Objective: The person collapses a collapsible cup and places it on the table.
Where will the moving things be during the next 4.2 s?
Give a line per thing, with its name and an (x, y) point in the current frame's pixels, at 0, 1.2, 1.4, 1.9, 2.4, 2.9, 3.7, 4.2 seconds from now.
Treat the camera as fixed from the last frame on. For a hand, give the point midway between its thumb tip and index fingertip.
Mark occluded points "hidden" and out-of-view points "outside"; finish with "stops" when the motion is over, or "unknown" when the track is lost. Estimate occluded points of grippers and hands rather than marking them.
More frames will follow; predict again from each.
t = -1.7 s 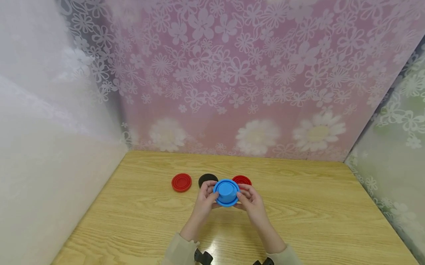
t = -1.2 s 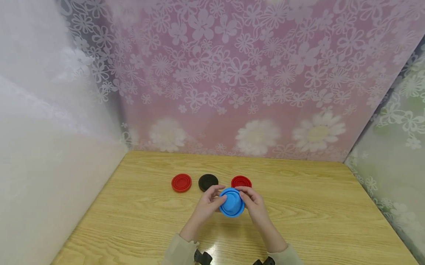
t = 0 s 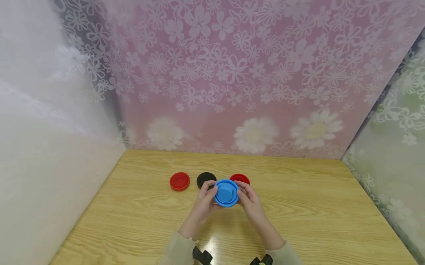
blue collapsible cup: (226, 193) (228, 200) stops
left hand: (222, 186) (227, 192) (226, 192) (227, 192) (228, 194) stops
right hand: (239, 185) (235, 190) (235, 191) (234, 192) (233, 193) (235, 192) stops

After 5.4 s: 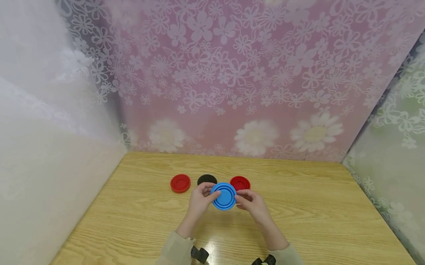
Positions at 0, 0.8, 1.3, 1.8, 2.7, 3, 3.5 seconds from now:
blue collapsible cup: (224, 197) (228, 192) (228, 191) (229, 191) (242, 185) (257, 183) hidden
left hand: (223, 188) (222, 190) (222, 190) (221, 187) (238, 181) (252, 180) unknown
right hand: (239, 194) (243, 192) (243, 189) (245, 188) (257, 184) (272, 182) unknown

